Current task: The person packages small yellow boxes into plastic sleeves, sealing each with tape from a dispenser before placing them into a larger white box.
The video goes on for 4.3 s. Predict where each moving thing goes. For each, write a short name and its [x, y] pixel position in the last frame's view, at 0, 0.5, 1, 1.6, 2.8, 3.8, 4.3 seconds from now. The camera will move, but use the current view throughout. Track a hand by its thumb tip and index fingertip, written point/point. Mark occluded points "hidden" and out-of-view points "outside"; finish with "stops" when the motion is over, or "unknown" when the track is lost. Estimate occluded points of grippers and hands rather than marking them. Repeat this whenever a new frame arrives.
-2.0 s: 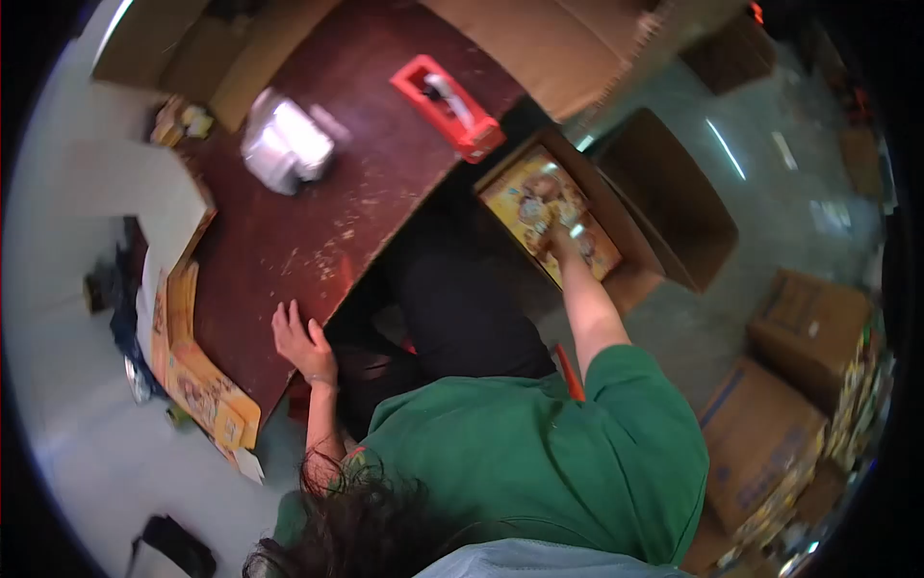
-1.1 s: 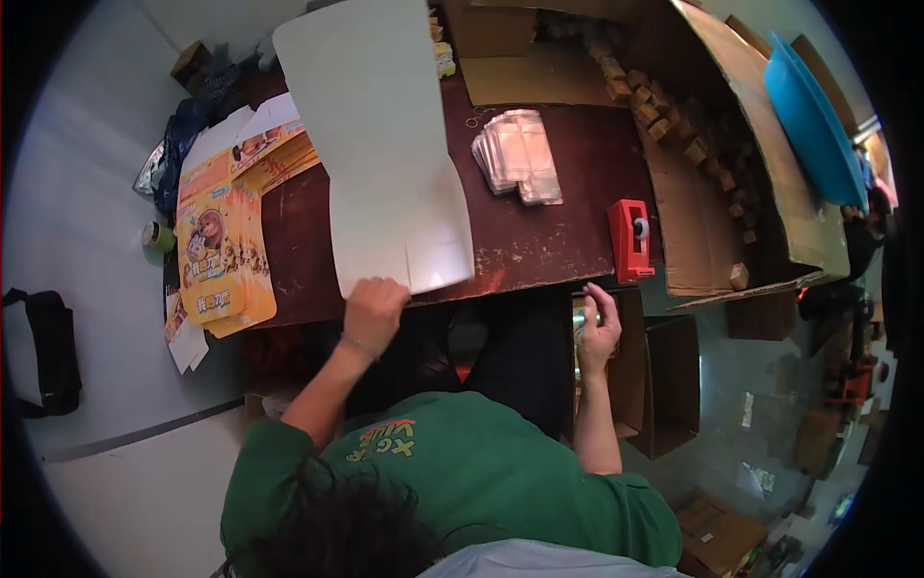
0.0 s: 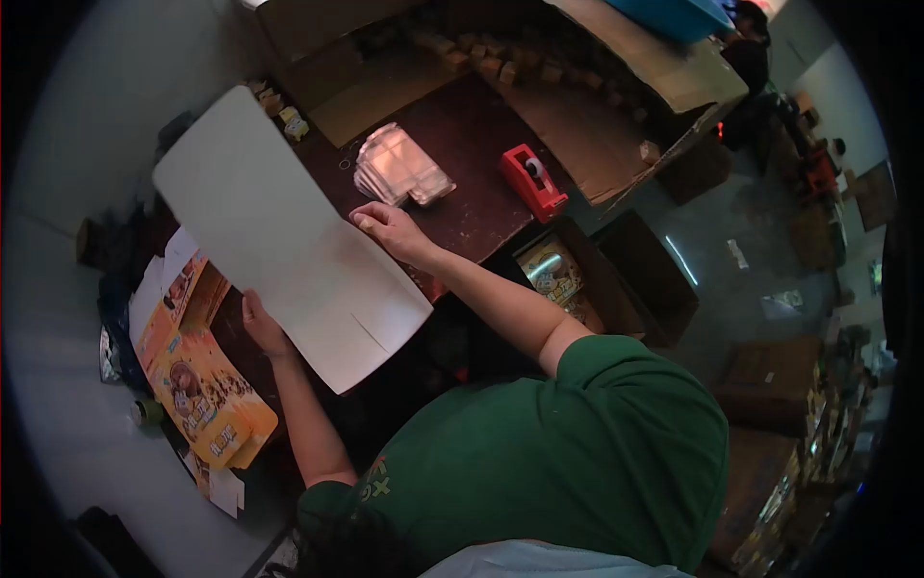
white display box with open lid: [296, 246] [280, 216] [289, 237] stops
clear plastic sleeve: hidden hidden [409, 172] [457, 286] [453, 326] [458, 358] [457, 349]
left hand: [249, 292]/[263, 282] [231, 272]/[249, 255] [254, 307]/[261, 296] [442, 307]/[436, 268] [457, 347]/[467, 332] [470, 365]/[450, 329] [461, 345]/[442, 312]
right hand: [358, 219]/[352, 220] [484, 201]/[479, 201] [410, 156]/[422, 156] [465, 283]/[475, 255] [472, 294]/[460, 295] [471, 349]/[462, 340] [467, 343]/[456, 332]

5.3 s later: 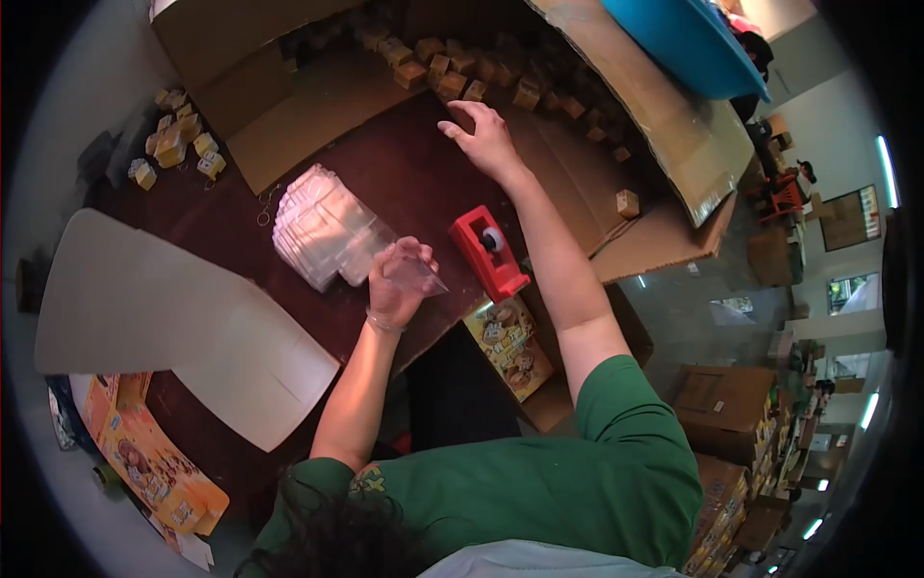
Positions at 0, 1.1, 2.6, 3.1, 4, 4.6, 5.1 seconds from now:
clear plastic sleeve: [411, 272] [423, 262] [404, 419] [396, 442] [367, 386] [367, 396] [410, 407]
small yellow box: hidden [468, 167] [405, 350] [403, 383] [391, 362] [391, 376] [371, 401]
left hand: [387, 245]/[412, 245] [395, 238]/[419, 225] [388, 361]/[432, 392] [383, 378]/[434, 393] [307, 371]/[328, 345] [312, 387]/[315, 362] [344, 400]/[358, 363]
right hand: [439, 125]/[451, 103] [508, 95]/[515, 88] [453, 357]/[428, 328] [425, 425]/[411, 385] [411, 407]/[409, 367] [409, 418]/[401, 378] [403, 440]/[387, 418]

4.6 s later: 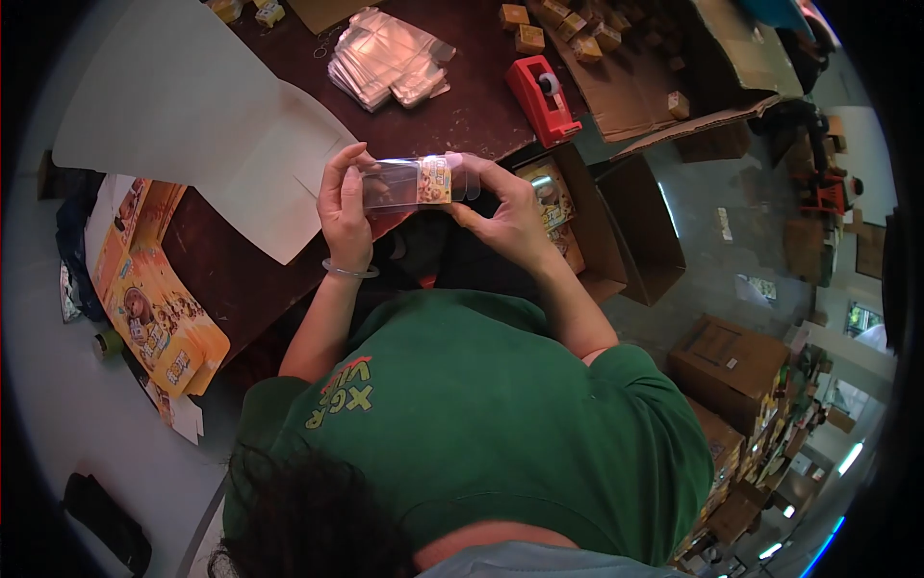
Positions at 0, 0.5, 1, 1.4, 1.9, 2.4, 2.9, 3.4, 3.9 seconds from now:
clear plastic sleeve: [409, 182] [452, 201] [479, 101] [482, 93] [481, 93] [481, 94] [483, 91] [469, 108] [415, 167]
small yellow box: [435, 179] [408, 205] [471, 112] [478, 106] [481, 108] [480, 109] [479, 108] [460, 118] [415, 171]
yellow keychain toy: hidden hidden hidden hidden hidden hidden hidden [429, 15] [453, 113]
left hand: [351, 172]/[359, 147] [383, 183]/[403, 154] [482, 121]/[462, 89] [476, 111]/[466, 70] [474, 112]/[465, 75] [475, 110]/[466, 75] [475, 110]/[465, 75] [468, 126]/[461, 91] [425, 186]/[414, 148]
right hand: [450, 211]/[451, 158] [439, 235]/[426, 209] [501, 34]/[489, 19] outside outside outside outside outside/[419, 10] [456, 121]/[474, 89]

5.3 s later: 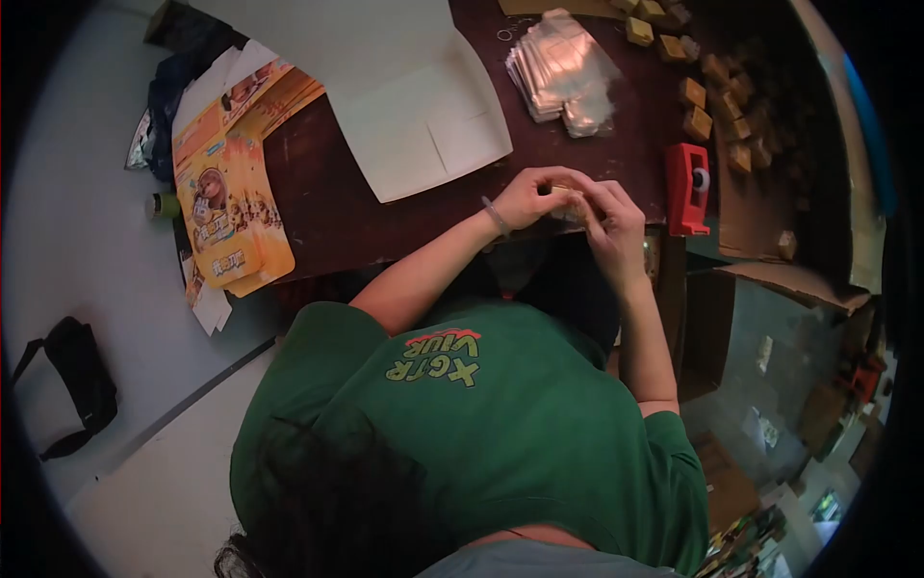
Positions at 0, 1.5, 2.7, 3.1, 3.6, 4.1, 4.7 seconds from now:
clear plastic sleeve: [566, 202] [572, 205] [684, 211] [684, 212] [683, 214] [666, 214] [674, 226]
yellow keychain toy: [564, 198] [573, 206] [687, 212] [686, 212] [685, 215] [667, 214] [668, 219]
left hand: [572, 200]/[586, 185] [572, 231]/[585, 176] [681, 216]/[692, 200] [680, 217]/[693, 201] [681, 216]/[693, 201] [657, 203]/[667, 188] [630, 170]/[644, 170]
right hand: [577, 201]/[576, 179] [576, 181]/[585, 181] [705, 243]/[707, 240] [698, 244]/[692, 247] [692, 243]/[686, 241] [664, 227]/[671, 217] [652, 231]/[692, 209]

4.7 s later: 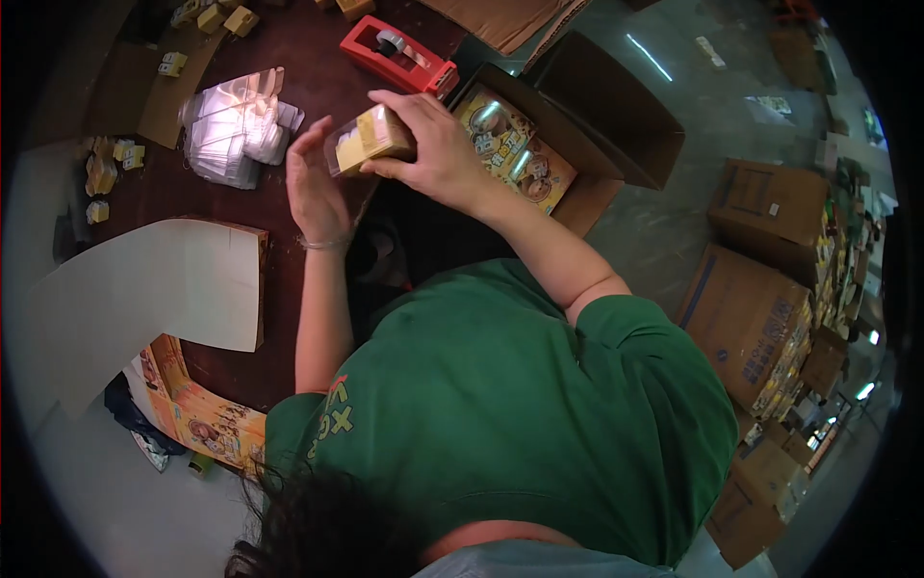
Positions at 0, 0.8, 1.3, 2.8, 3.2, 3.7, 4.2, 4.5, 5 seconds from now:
clear plastic sleeve: [367, 142] [375, 110] [405, 108] [187, 294] [180, 313] stops
small yellow box: [384, 131] [375, 111] [405, 108] hidden [190, 310] stops
yellow keychain toy: [351, 149] hidden hidden [183, 298] [172, 317] stops
clear plastic sleeve: hidden hidden hidden hidden [258, 121] [267, 252] [331, 264] [363, 294] [357, 309]
left hand: [295, 157]/[315, 128] [389, 110]/[386, 80] [419, 109]/[420, 76] [266, 302]/[246, 292] [262, 308]/[251, 301] [285, 288]/[276, 205] [332, 272]/[342, 238] [347, 276]/[359, 249] [338, 287]/[346, 262]
right hand: [366, 166]/[376, 95] [449, 80]/[456, 77] [455, 111]/[452, 112] [193, 315]/[162, 300] [225, 102]/[240, 80] [269, 227]/[241, 209] [339, 276]/[333, 268] [348, 276]/[348, 270] [337, 296]/[322, 286]

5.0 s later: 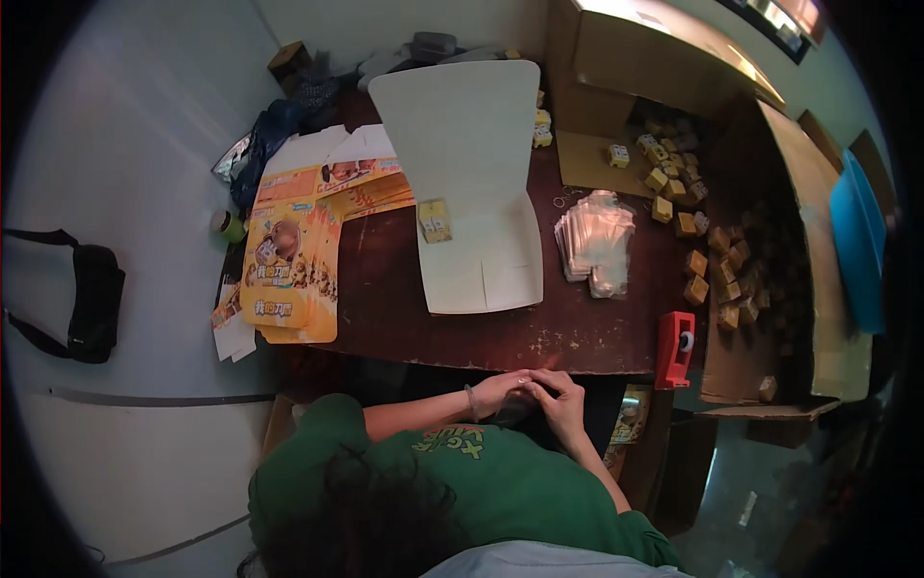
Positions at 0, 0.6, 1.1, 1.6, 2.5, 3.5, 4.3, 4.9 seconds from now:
clear plastic sleeve: [520, 402] [547, 387] [553, 395] [571, 370] [583, 366] [484, 399] [519, 389] [568, 381]
small yellow box: [696, 290] [696, 290] [696, 290] [696, 290] [614, 323] [486, 353] [553, 350] [585, 340]
left hand: [530, 380]/[545, 377] [553, 391]/[559, 360] [559, 392]/[568, 365] [583, 344]/[593, 337] [601, 312]/[618, 339] [468, 347]/[501, 363] [531, 336]/[559, 355] [564, 324]/[589, 347]
right hand: [533, 385]/[535, 370] [565, 377]/[566, 364] [570, 393]/[574, 376] [572, 367]/[598, 332] [619, 342]/[627, 305] [490, 370]/[497, 331] [586, 359]/[565, 327] [586, 349]/[593, 326]

